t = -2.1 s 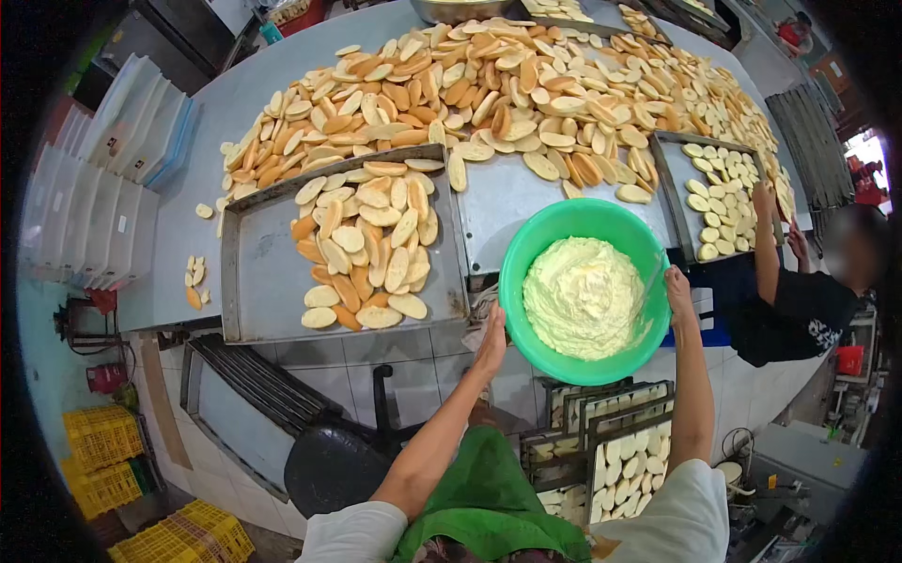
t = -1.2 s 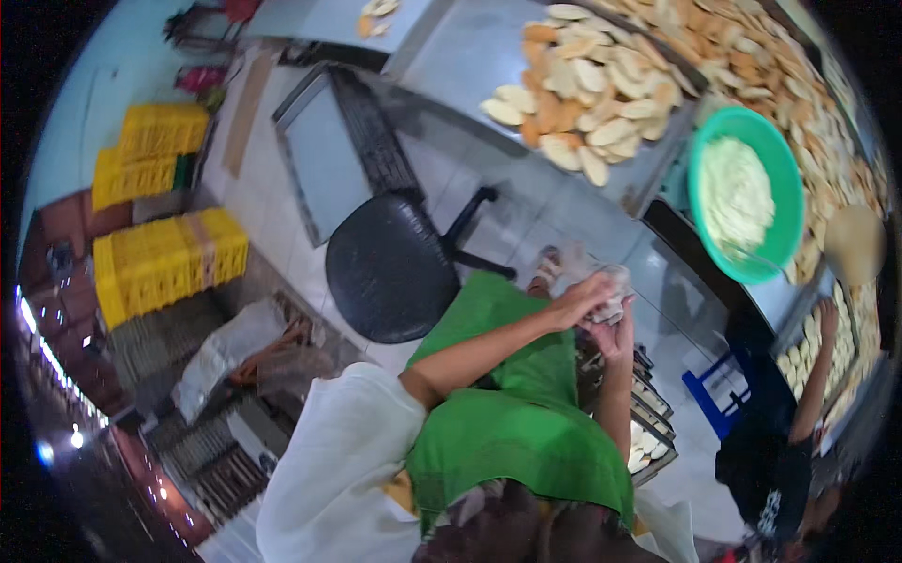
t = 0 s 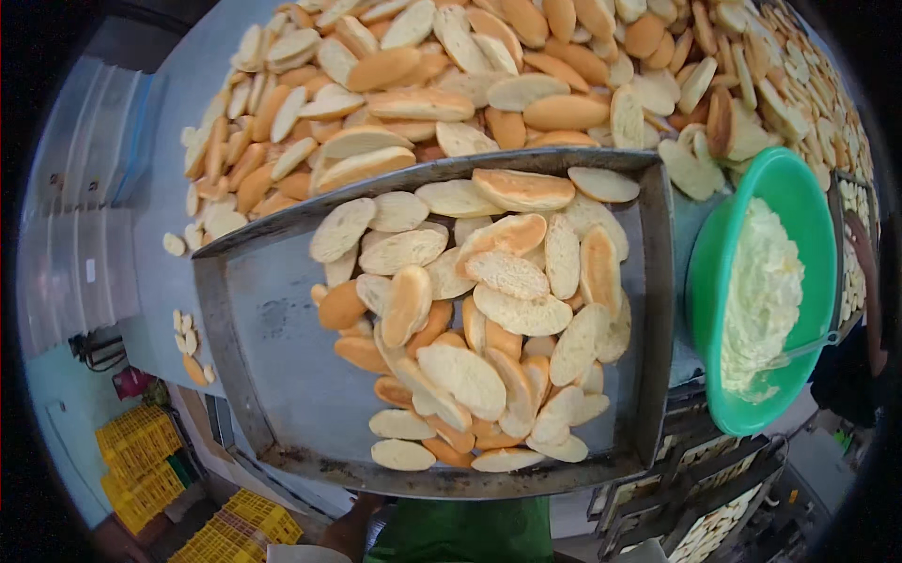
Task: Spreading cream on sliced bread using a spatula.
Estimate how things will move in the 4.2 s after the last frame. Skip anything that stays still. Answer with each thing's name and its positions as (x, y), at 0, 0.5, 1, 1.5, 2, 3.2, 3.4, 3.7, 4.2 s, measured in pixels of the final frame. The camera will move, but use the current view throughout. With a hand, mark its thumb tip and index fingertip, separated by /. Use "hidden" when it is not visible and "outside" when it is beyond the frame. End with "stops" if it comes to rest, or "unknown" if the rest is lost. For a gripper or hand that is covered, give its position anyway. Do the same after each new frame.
grey cloth rag: hidden hidden (569, 447) (601, 449) hidden hidden hidden hidden (535, 503)
left hand: (385, 488)/(378, 479) (376, 469)/(376, 467) (370, 438)/(390, 433) (361, 443)/(385, 444) (376, 416)/(401, 417) (377, 440)/(401, 437) (372, 449)/(394, 445) (380, 420)/(396, 416) (502, 541)/(510, 518)
right hand: (550, 502)/(552, 488) (522, 504)/(524, 494) (554, 443)/(556, 429) (583, 479)/(585, 451) (578, 488)/(588, 468) (595, 465)/(602, 454) (599, 462)/(599, 453) (598, 429)/(607, 410) (543, 533)/(535, 524)

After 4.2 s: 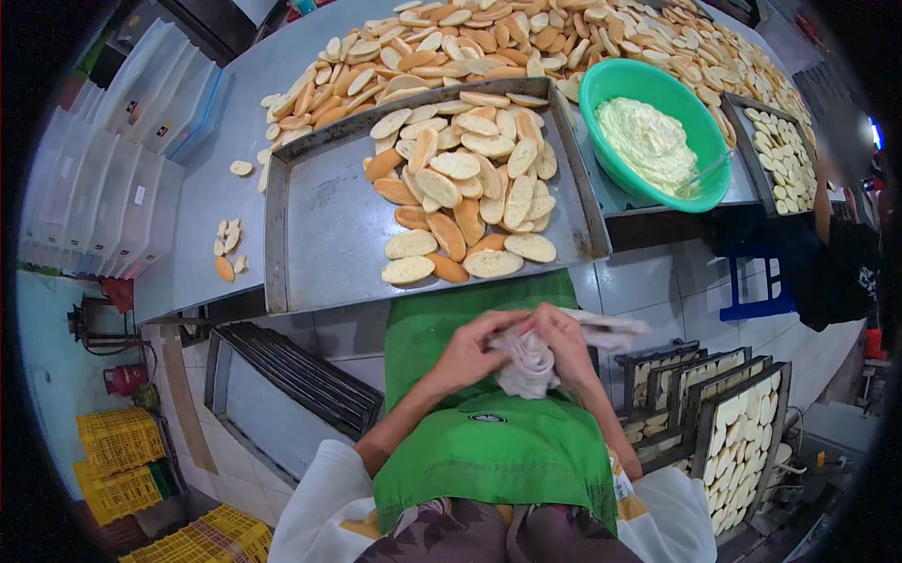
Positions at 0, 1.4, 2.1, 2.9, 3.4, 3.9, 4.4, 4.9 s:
light blue spatula: (705, 173) (701, 200) (705, 175) (657, 180) (531, 217) (528, 218) (524, 224) (582, 188)
grey cloth rag: (533, 355) (512, 314) stops
oval bread slice: hidden (506, 115) (586, 126) (502, 124) (476, 178) (418, 184) (468, 198) (504, 204)
left hand: (503, 350)/(507, 319) (507, 138)/(512, 119) (564, 119)/(588, 137) (471, 127)/(493, 134) (459, 192)/(465, 169) (417, 200)/(421, 170) (464, 210)/(468, 180) (485, 226)/(498, 182)
right hand: (540, 318)/(532, 321) (721, 188)/(718, 189) (737, 191)/(733, 190) (703, 186)/(694, 180) (576, 233)/(568, 230) (567, 239)/(564, 217) (557, 234)/(558, 218) (597, 227)/(605, 209)

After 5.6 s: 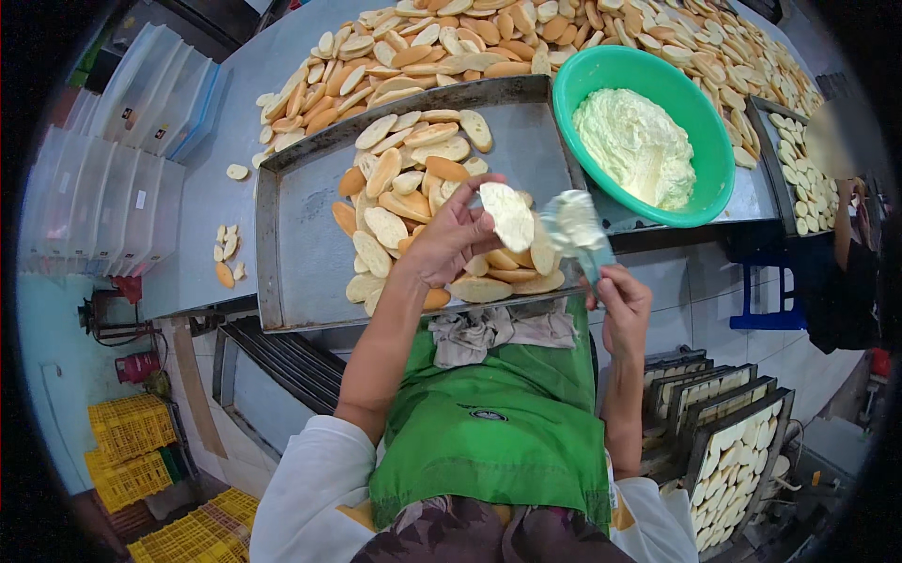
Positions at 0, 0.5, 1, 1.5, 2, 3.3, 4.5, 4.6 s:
light blue spatula: (586, 239) (657, 261) (659, 250) (564, 229) (521, 258) (557, 246) (529, 288) (531, 289)
oval bread slice: (507, 217) (525, 112) (522, 103) stops
oval bread slice: (507, 207) (507, 207) (507, 207) (502, 207) (475, 229) (467, 256) stops
left hand: (500, 216)/(501, 181) (523, 124)/(502, 110) (520, 186)/(517, 160) (490, 201)/(498, 180) (456, 233)/(465, 196) (438, 264)/(454, 211) (445, 264)/(460, 219) (448, 265)/(462, 220)
right hand: (601, 281)/(596, 265) (657, 303)/(654, 290) (659, 293)/(655, 279) (595, 274)/(588, 262) (565, 280)/(558, 257) (600, 275)/(592, 260) (586, 293)/(577, 287) (584, 295)/(575, 289)

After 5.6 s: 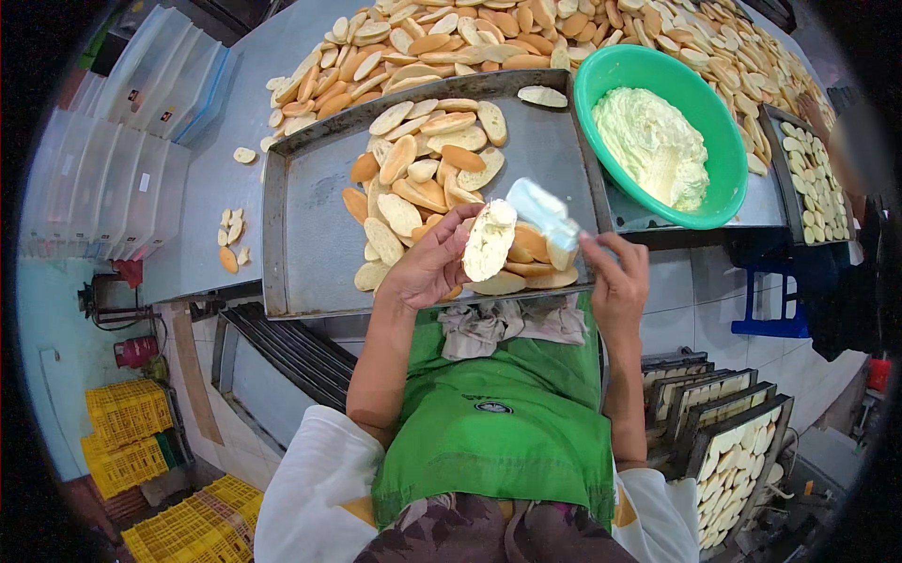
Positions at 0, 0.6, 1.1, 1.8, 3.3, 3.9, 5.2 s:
light blue spatula: (551, 220) (549, 270) (586, 233) (667, 245) (574, 226) (577, 248) (622, 220)
oval bread slice: (489, 241) (496, 230) (520, 183) (549, 112) stops
oval bread slice: (559, 236) (559, 236) (559, 236) (559, 236) (540, 211) (504, 194) (535, 148)
left hand: (463, 224)/(484, 207) (475, 223)/(486, 195) (518, 180)/(510, 152) (547, 129)/(517, 111) (515, 207)/(533, 188) (493, 206)/(483, 162) (531, 164)/(515, 129)
right hand: (602, 264)/(587, 239) (600, 283)/(592, 277) (618, 276)/(612, 266) (677, 290)/(672, 279) (611, 268)/(612, 248) (613, 270)/(614, 255) (630, 266)/(626, 255)

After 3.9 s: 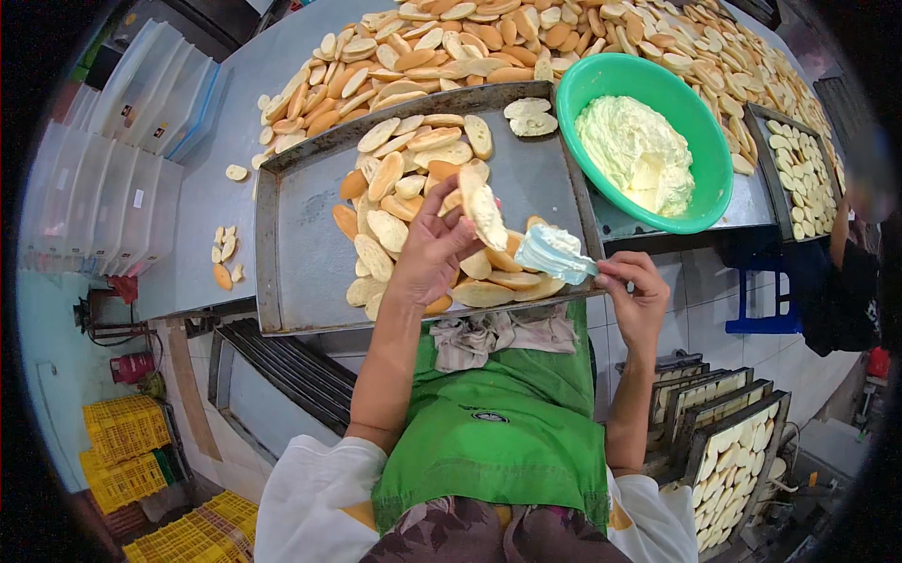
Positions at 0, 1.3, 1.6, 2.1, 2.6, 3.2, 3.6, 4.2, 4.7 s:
light blue spatula: (561, 258) (605, 228) (636, 243) (661, 242) (627, 240) (549, 238) (557, 243) (543, 240) (629, 234)
oval bread slice: (483, 210) (515, 161) (528, 150) (535, 145) stops
oval bread slice: (554, 251) (554, 251) (554, 251) (554, 251) (518, 208) (506, 248) (477, 237) (513, 272) (528, 185)
left hand: (475, 221)/(465, 178) (513, 177)/(496, 142) (527, 162)/(508, 140) (551, 233)/(559, 209) (521, 211)/(528, 200) (492, 243)/(502, 212) (469, 243)/(468, 198) (499, 264)/(503, 229) (521, 190)/(513, 157)
right hand: (598, 277)/(598, 262) (615, 272)/(610, 262) (642, 287)/(638, 276) (668, 282)/(665, 272) (636, 278)/(634, 267) (572, 279)/(578, 261) (586, 284)/(590, 262) (578, 271)/(582, 255) (630, 279)/(642, 261)

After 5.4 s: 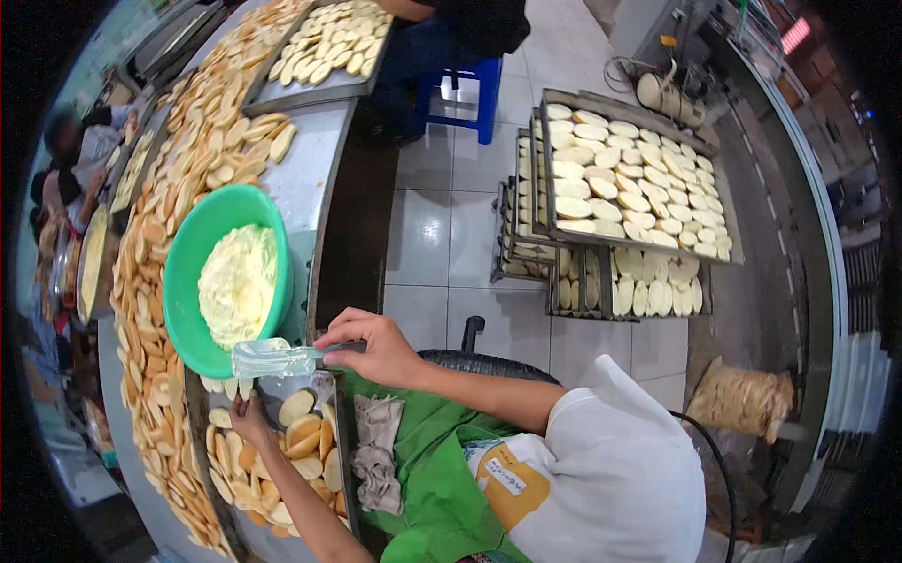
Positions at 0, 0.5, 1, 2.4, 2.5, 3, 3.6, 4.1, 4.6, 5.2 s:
light blue spatula: (283, 359) (297, 348) (280, 357) (259, 358) (268, 405) (301, 439) (262, 410) (293, 414) (293, 345) (301, 330)
oval bread slice: hidden hidden hidden (266, 471) (267, 466) (253, 484) (298, 475) (297, 459) (271, 389) (260, 385)
left hand: (252, 393)/(239, 392) (253, 400)/(225, 401) (296, 422)/(279, 410) (267, 494)/(253, 459) (266, 492)/(252, 457) (260, 501)/(235, 480) (301, 496)/(270, 450) (283, 476)/(269, 446) (271, 401)/(260, 394) (286, 401)/(262, 400)
right hand: (332, 363)/(320, 346) (343, 355)/(334, 338) (328, 363)/(319, 350) (277, 333)/(275, 333) (296, 383)/(283, 385) (316, 404)/(298, 406) (295, 389)/(278, 389) (325, 401)/(315, 397) (327, 350)/(324, 341) (339, 341)/(335, 331)

